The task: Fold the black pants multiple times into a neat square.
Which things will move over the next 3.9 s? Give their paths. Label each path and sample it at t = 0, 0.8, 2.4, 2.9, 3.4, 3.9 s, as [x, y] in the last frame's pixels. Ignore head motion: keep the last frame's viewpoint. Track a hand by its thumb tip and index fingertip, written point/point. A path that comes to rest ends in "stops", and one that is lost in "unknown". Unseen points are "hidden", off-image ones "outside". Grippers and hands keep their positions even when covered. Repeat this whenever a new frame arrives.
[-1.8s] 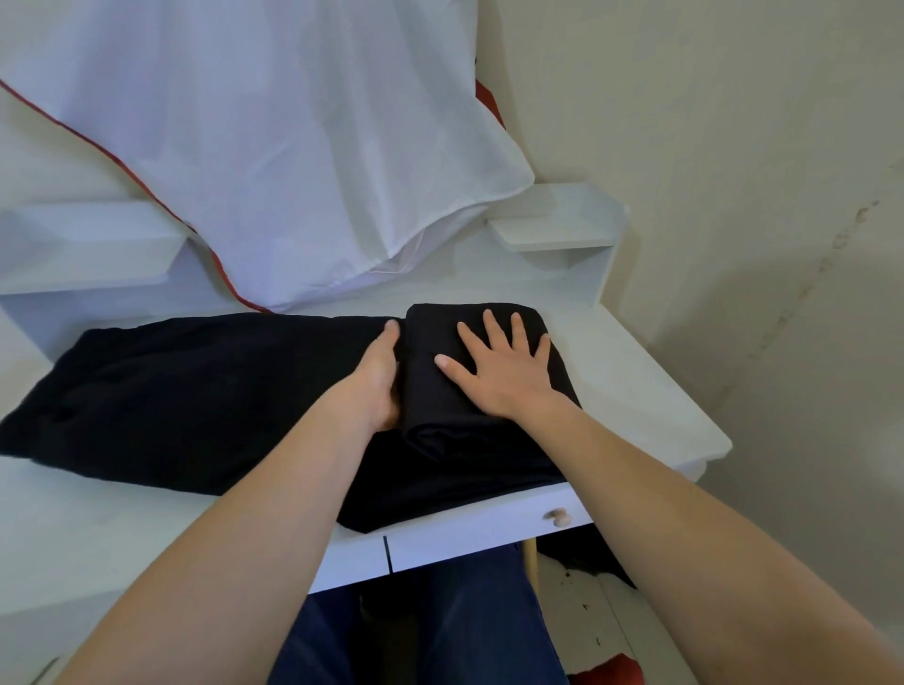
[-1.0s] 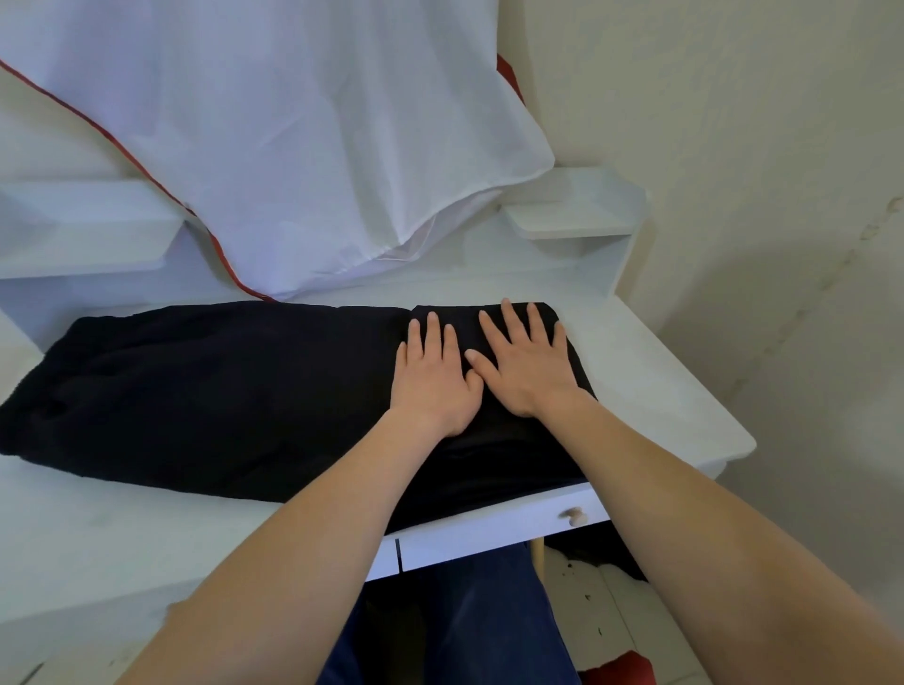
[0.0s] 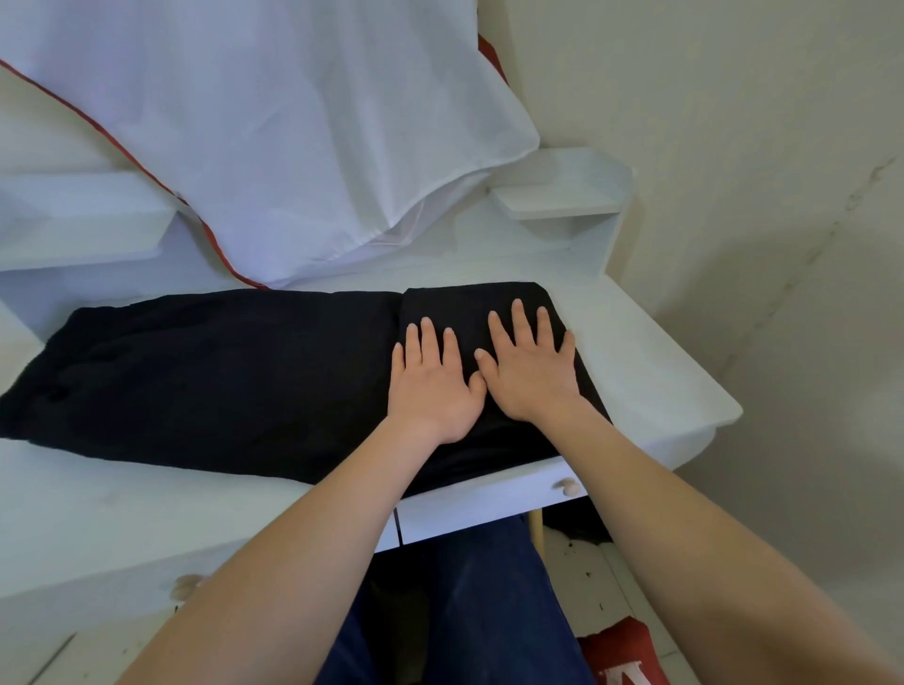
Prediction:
black pants: [311, 381] [351, 375] [366, 360] [365, 369] [369, 380] [368, 376]
left hand: [475, 365]/[444, 321] [480, 344]/[447, 323] unknown
right hand: [480, 349]/[495, 309] [544, 295]/[541, 301] [354, 289]/[393, 262] [352, 307]/[393, 276] [382, 305]/[382, 271] [365, 320]/[363, 284]

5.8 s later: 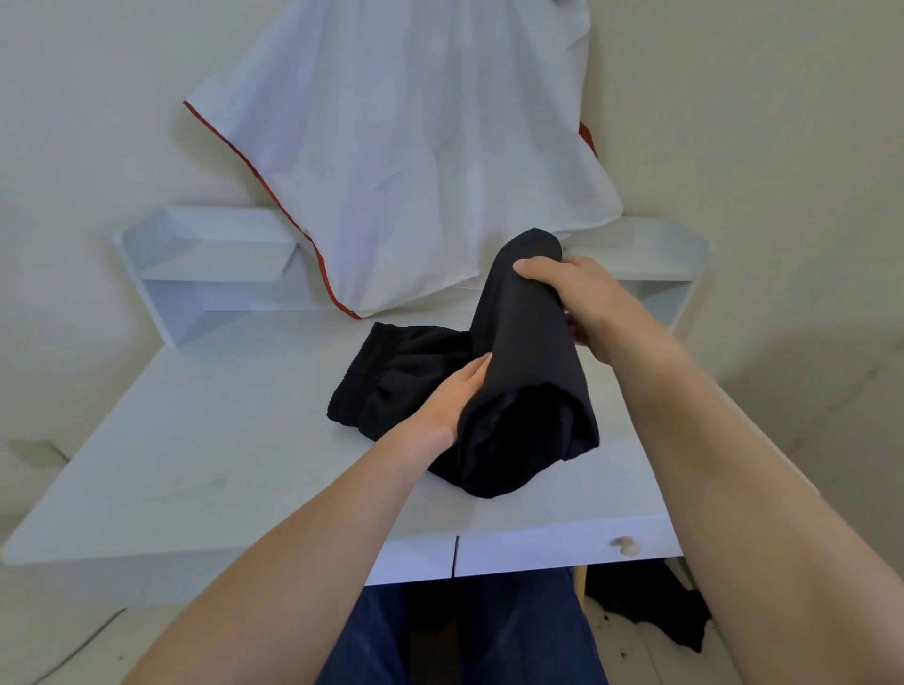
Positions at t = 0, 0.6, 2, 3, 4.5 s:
black pants: [494, 388] [405, 382] [428, 394] [436, 395] [447, 389]
left hand: [486, 379]/[489, 366] [351, 278]/[391, 324] [400, 355]/[407, 305] [409, 337]/[385, 315] [323, 301]/[317, 301]
right hand: [517, 262]/[524, 274] [387, 284]/[435, 264] [428, 320]/[429, 297] [450, 337]/[484, 312] [523, 300]/[535, 321]

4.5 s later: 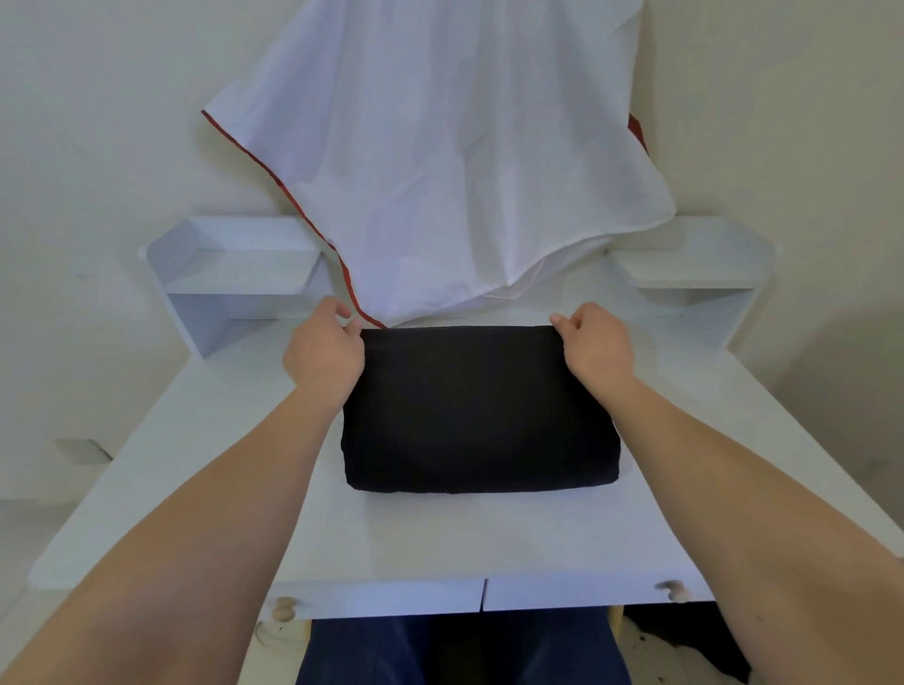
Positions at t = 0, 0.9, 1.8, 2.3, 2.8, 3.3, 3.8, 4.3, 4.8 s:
left hand: [347, 314]/[341, 312] [363, 329]/[325, 312] [369, 324]/[348, 338] [360, 348]/[351, 386] [358, 330]/[323, 314] [464, 368]/[454, 331] [437, 360]/[408, 331] [466, 371]/[451, 331] [441, 391]/[407, 350]
right hand: [562, 310]/[574, 334] [573, 340]/[593, 361] [574, 332]/[586, 361] [595, 351]/[604, 388] [582, 339]/[607, 327] [470, 363]/[477, 326] [500, 357]/[513, 325] [483, 369]/[494, 325] [495, 384]/[531, 337]

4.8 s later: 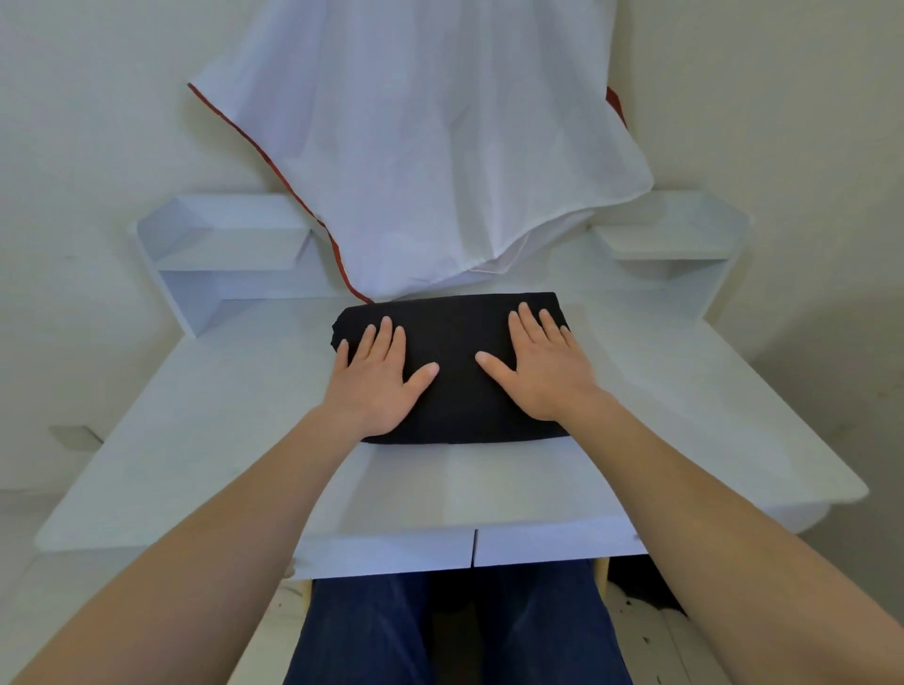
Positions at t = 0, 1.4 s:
left hand: [430, 359]/[397, 323] [461, 347]/[433, 309]

